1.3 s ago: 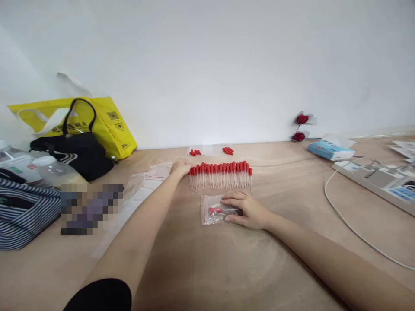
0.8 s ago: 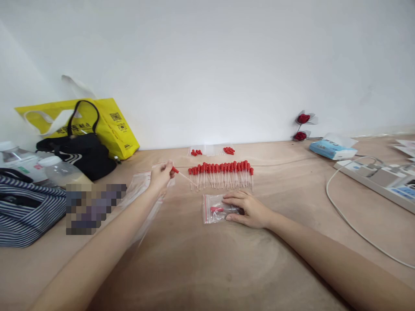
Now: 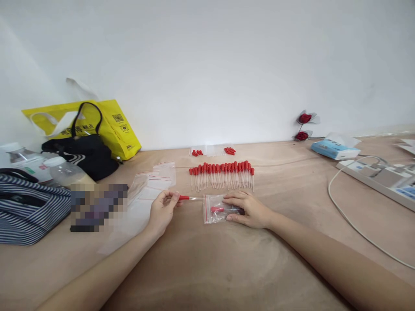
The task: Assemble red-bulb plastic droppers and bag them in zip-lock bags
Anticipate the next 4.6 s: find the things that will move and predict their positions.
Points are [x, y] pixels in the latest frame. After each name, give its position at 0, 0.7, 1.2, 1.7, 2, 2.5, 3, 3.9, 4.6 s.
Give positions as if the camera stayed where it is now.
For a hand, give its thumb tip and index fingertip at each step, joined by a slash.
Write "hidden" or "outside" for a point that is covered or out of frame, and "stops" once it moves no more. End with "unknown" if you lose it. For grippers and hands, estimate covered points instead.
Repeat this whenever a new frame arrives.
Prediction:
red-bulb plastic dropper: [191, 199] [214, 204] hidden hidden hidden hidden hidden hidden hidden
red-bulb plastic dropper: [192, 178] [192, 178] [192, 178] [187, 181] [182, 190] [191, 201] [214, 205] hidden hidden
left hand: [182, 193]/[177, 196] [208, 206]/[206, 201] [192, 180]/[190, 177] [189, 157]/[188, 157] [176, 175]/[173, 180] [183, 190]/[179, 194] [205, 203]/[201, 204] [195, 183]/[194, 183] [199, 157]/[198, 158]

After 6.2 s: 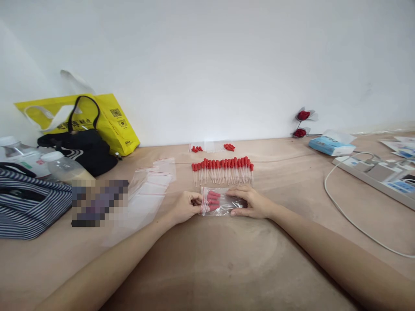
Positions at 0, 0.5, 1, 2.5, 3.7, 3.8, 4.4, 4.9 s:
red-bulb plastic dropper: [194, 174] [194, 174] hidden [200, 205] [209, 207] [214, 208] [216, 209] hidden
left hand: [211, 210]/[209, 210] [192, 165]/[190, 166] unknown

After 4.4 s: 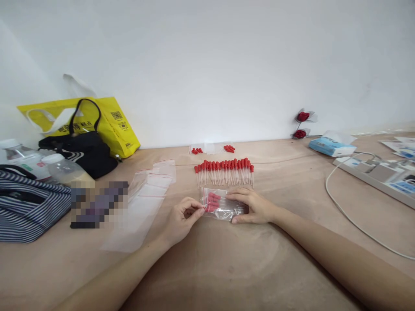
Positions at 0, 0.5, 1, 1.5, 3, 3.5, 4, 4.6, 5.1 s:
clear zip-lock bag: [222, 205] [218, 206] [219, 207] [217, 210] [267, 172] [269, 172] [265, 169] [270, 171] [270, 171]
clear zip-lock bag: hidden hidden hidden [124, 229] [119, 227] [165, 220] [184, 213] [196, 217] [200, 216]
left hand: [205, 210]/[204, 212] [198, 205]/[196, 209] [198, 207]/[196, 213] [198, 206]/[195, 200] [155, 203]/[154, 205] [195, 216]/[199, 218] [207, 214]/[212, 209] [212, 230]/[215, 206] [214, 232]/[211, 199]
right hand: [234, 226]/[224, 199] [232, 223]/[224, 200] [233, 225]/[224, 201] [231, 225]/[223, 203] [274, 163]/[275, 167] [258, 173]/[260, 167] [260, 170]/[259, 165] [245, 159]/[246, 161] [257, 157]/[256, 164]

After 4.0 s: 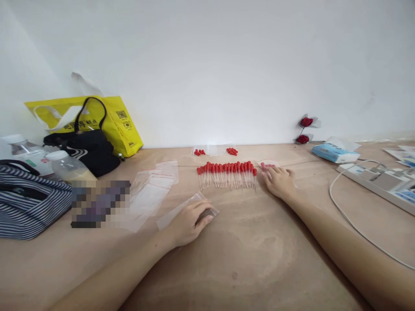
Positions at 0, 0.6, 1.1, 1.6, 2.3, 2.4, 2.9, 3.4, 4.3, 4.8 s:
clear zip-lock bag: [188, 214] [200, 219] [204, 218] [205, 217] [214, 213] [215, 213] [218, 215] stops
red-bulb plastic dropper: [255, 179] [255, 177] [250, 179] [239, 199] [227, 208] [228, 209] [220, 217] stops
red-bulb plastic dropper: hidden hidden hidden hidden [256, 178] [256, 178] [256, 178] [256, 177] [254, 195] [249, 195]
left hand: [210, 217]/[214, 212] [214, 233]/[218, 209] [217, 236]/[214, 201] [218, 235]/[216, 200] [225, 229]/[224, 197] [223, 229]/[222, 199] [215, 229]/[219, 208] stops
right hand: [263, 174]/[262, 169] [248, 162]/[248, 164] [261, 161]/[260, 168] [251, 181]/[252, 187] [234, 209]/[233, 205] [235, 209]/[234, 205] [232, 216]/[229, 206] [257, 172]/[254, 172] [263, 180]/[263, 180] [259, 182]/[259, 182]

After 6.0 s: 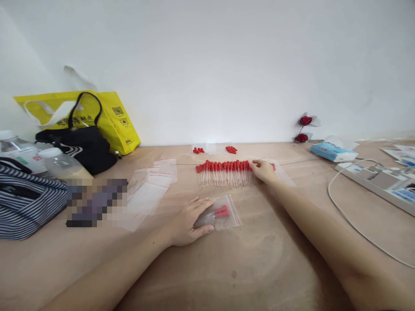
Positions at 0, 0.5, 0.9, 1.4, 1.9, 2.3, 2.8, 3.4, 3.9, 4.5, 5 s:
red-bulb plastic dropper: [251, 174] [254, 173] [250, 191] [244, 192] [222, 205] [215, 206] hidden hidden hidden hidden hidden
red-bulb plastic dropper: hidden hidden hidden hidden [251, 174] [251, 174] [253, 174] [254, 188] [250, 196] [227, 215] [218, 214]
right hand: [251, 165]/[250, 165] [257, 160]/[258, 167] [260, 176]/[263, 183] [255, 180]/[258, 186] [228, 202]/[232, 195] [223, 202]/[223, 195] [253, 167]/[251, 167] [258, 172]/[260, 172] [261, 182]/[262, 182] [237, 216]/[233, 217] [230, 214]/[230, 215]

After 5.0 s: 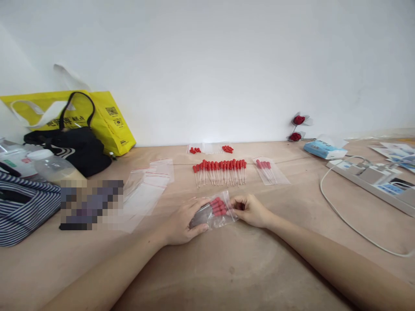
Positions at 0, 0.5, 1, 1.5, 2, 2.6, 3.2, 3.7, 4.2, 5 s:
clear zip-lock bag: [213, 211] [215, 212] [216, 211] [216, 213] [215, 212] [213, 212] [213, 211] [212, 210] [239, 197] [274, 174]
red-bulb plastic dropper: [244, 171] [246, 171] [248, 169] [249, 195] [231, 207] [220, 217] hidden hidden hidden hidden
left hand: [208, 226]/[212, 201] [207, 226]/[213, 202] [207, 227]/[212, 203] [207, 226]/[213, 201] [207, 227]/[212, 201] [208, 225]/[212, 201] [208, 225]/[212, 201] [209, 224]/[213, 200] [209, 224]/[212, 202] [165, 193]/[158, 187]
right hand: [227, 212]/[228, 213] [247, 163]/[244, 163] [252, 156]/[251, 161] [260, 180]/[259, 181] [244, 201]/[243, 200] [231, 218]/[228, 217] [227, 217]/[233, 217] [228, 213]/[234, 215] [256, 186]/[263, 185] [259, 171]/[256, 169]

